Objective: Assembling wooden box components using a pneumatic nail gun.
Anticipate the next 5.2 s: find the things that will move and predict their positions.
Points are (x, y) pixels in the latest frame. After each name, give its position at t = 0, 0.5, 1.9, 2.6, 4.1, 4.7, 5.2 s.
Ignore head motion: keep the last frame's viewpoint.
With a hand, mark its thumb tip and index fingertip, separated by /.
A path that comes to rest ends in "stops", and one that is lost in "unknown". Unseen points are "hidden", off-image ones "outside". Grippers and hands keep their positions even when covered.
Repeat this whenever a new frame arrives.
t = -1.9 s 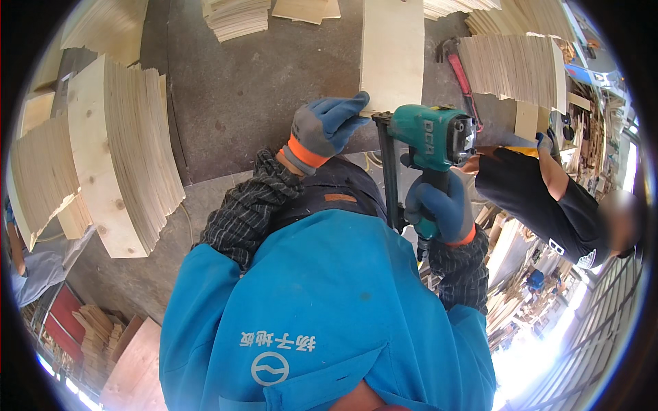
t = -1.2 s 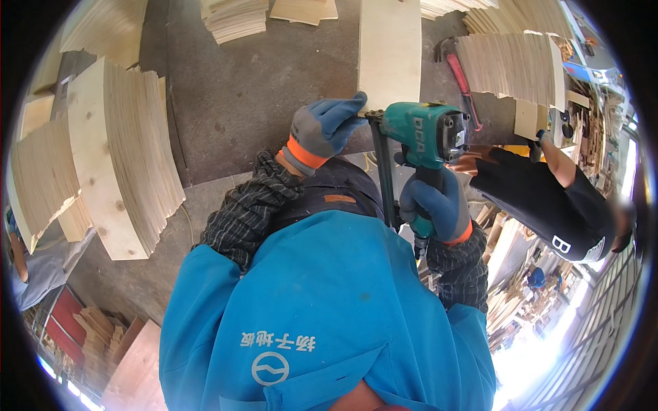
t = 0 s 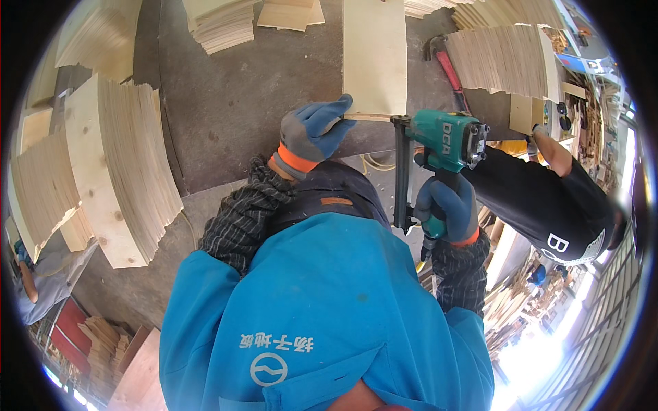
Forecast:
teal pneumatic nail gun: (442, 147) (439, 147) (424, 104) stops
U-shaped wooden box frame: (374, 55) (374, 57) (320, 67) (355, 49) (358, 58) (358, 58) hidden
long plywood board: (89, 173) (89, 173) (89, 173) (89, 173) (78, 150) (342, 50) (378, 41)
left hand: (352, 123)/(348, 104) (351, 123)/(348, 105) (304, 113)/(335, 99) (320, 140)/(315, 116) (126, 219)/(91, 204) (330, 101)/(343, 69) (362, 69)/(375, 55)
right hand: (436, 188)/(422, 168) (435, 187)/(421, 180) (406, 187)/(411, 158) (378, 133)/(381, 130) (432, 84)/(434, 53) (391, 169)/(409, 111) (403, 137)/(413, 112)

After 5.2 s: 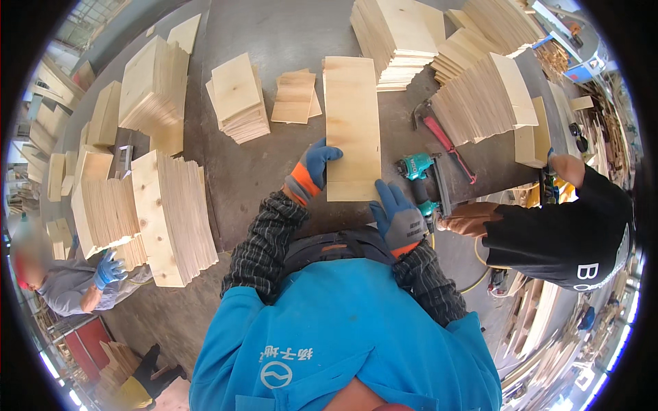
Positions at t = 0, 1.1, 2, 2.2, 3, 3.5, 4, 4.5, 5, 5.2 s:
teal pneumatic nail gun: (417, 174) (417, 174) (417, 174) (417, 174) (417, 174) (419, 170) (431, 165) (431, 182) (416, 181) (419, 181)
long plywood board: (352, 127) (351, 120) (353, 118) (349, 110) (353, 105) (352, 110) (352, 118) stops
left hand: (342, 154)/(356, 139) (343, 188)/(343, 167) (347, 183)/(345, 162) (350, 186)/(346, 160) (346, 178)/(341, 158) (351, 180)/(344, 158) (351, 180)/(346, 159) stops
right hand: (378, 205)/(386, 183) (392, 185)/(385, 166) (395, 182)/(388, 162) (389, 184)/(384, 162) (384, 185)/(379, 160) (420, 188)/(441, 167) (426, 188)/(433, 177) (426, 225)/(425, 229) (413, 221)/(413, 227) (412, 223)/(409, 207)

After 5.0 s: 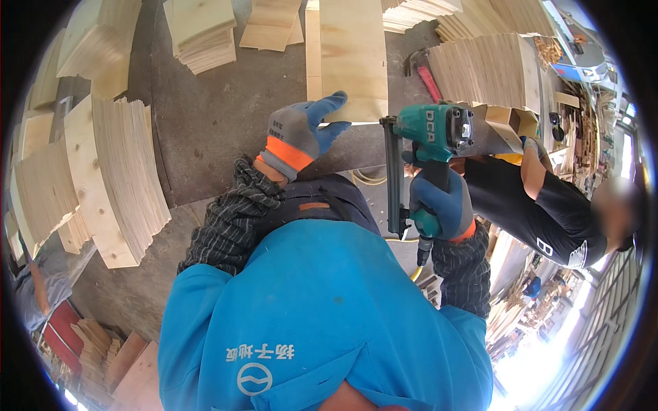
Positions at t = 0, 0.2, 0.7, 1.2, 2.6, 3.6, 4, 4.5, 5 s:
teal pneumatic nail gun: (432, 139) (431, 139) (449, 146) (402, 138) (408, 136) (445, 141) (411, 122) (417, 124) (417, 124)
U-shaped wooden box frame: (313, 57) (313, 57) (311, 56) (311, 61) (310, 58) (315, 39) hidden hidden hidden
long plywood board: (353, 51) (354, 52) (352, 53) (353, 53) (353, 53) (354, 44) (341, 51) (302, 116) (318, 155)
left hand: (345, 122)/(342, 100) (345, 122)/(342, 100) (344, 124)/(342, 100) (332, 125)/(343, 98) (333, 125)/(342, 98) (334, 104)/(319, 72) (321, 105)/(317, 93) (231, 146)/(229, 144) (257, 128)/(258, 115)
right hand: (422, 184)/(418, 190) (419, 186)/(410, 165) (431, 192)/(425, 188) (394, 188)/(384, 169) (398, 186)/(388, 163) (429, 169)/(430, 164) (409, 144)/(422, 132) (392, 89)/(390, 78) (395, 166)/(394, 135)

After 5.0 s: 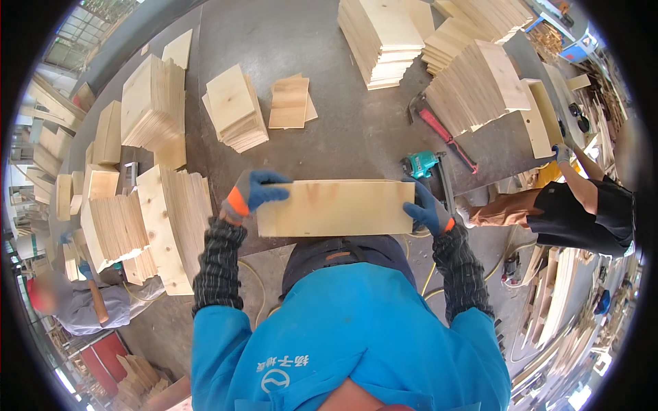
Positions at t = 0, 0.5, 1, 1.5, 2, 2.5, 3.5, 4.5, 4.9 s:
teal pneumatic nail gun: (422, 167) (422, 167) (422, 167) (422, 167) (422, 167) (422, 167) (422, 167) (460, 178) (426, 182)
U-shaped wooden box frame: hidden (343, 157) (322, 110) hidden hidden hidden hidden (323, 119) (322, 127)
long plywood board: (336, 208) (374, 153) (352, 112) (352, 115) (352, 119) (352, 110) (355, 103) (353, 114) (355, 116)
left hand: (286, 191)/(288, 181) (374, 84)/(375, 64) (344, 182)/(337, 154) (344, 180)/(340, 159) (344, 180)/(342, 166) (373, 179)/(386, 155) (371, 173)/(390, 160) stops
right hand: (406, 207)/(407, 181) (407, 208)/(410, 196) (373, 172)/(375, 167) (388, 173)/(388, 165) (384, 177)/(387, 168) (385, 177)/(388, 170) (372, 180)/(375, 167) (446, 212)/(445, 216) (413, 220)/(409, 202)

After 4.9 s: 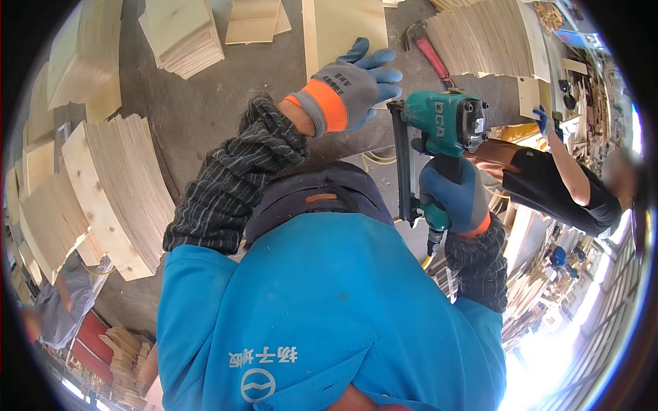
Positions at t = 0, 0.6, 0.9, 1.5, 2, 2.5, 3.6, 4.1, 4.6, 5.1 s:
teal pneumatic nail gun: (444, 128) (440, 126) (442, 124) (468, 154) (416, 136) (396, 123) (419, 125) (431, 128) (465, 123) (421, 97)
U-shaped wooden box frame: (309, 39) (310, 41) (309, 38) (310, 41) (306, 41) (305, 40) (304, 39) (305, 39) (306, 33) (310, 13)
left hand: (368, 104)/(394, 90) (371, 102)/(395, 91) (369, 102)/(394, 91) (331, 121)/(336, 87) (333, 109)/(337, 94) (333, 112)/(339, 94) (337, 109)/(338, 93) (338, 111)/(339, 95) (339, 120)/(338, 91) (348, 53)/(340, 48)
right hand: (429, 174)/(418, 148) (427, 169)/(416, 148) (433, 173)/(422, 164) (446, 196)/(440, 164) (403, 184)/(400, 177) (386, 171)/(379, 147) (407, 173)/(395, 149) (418, 173)/(406, 146) (448, 155)/(447, 143) (424, 118)/(432, 99)

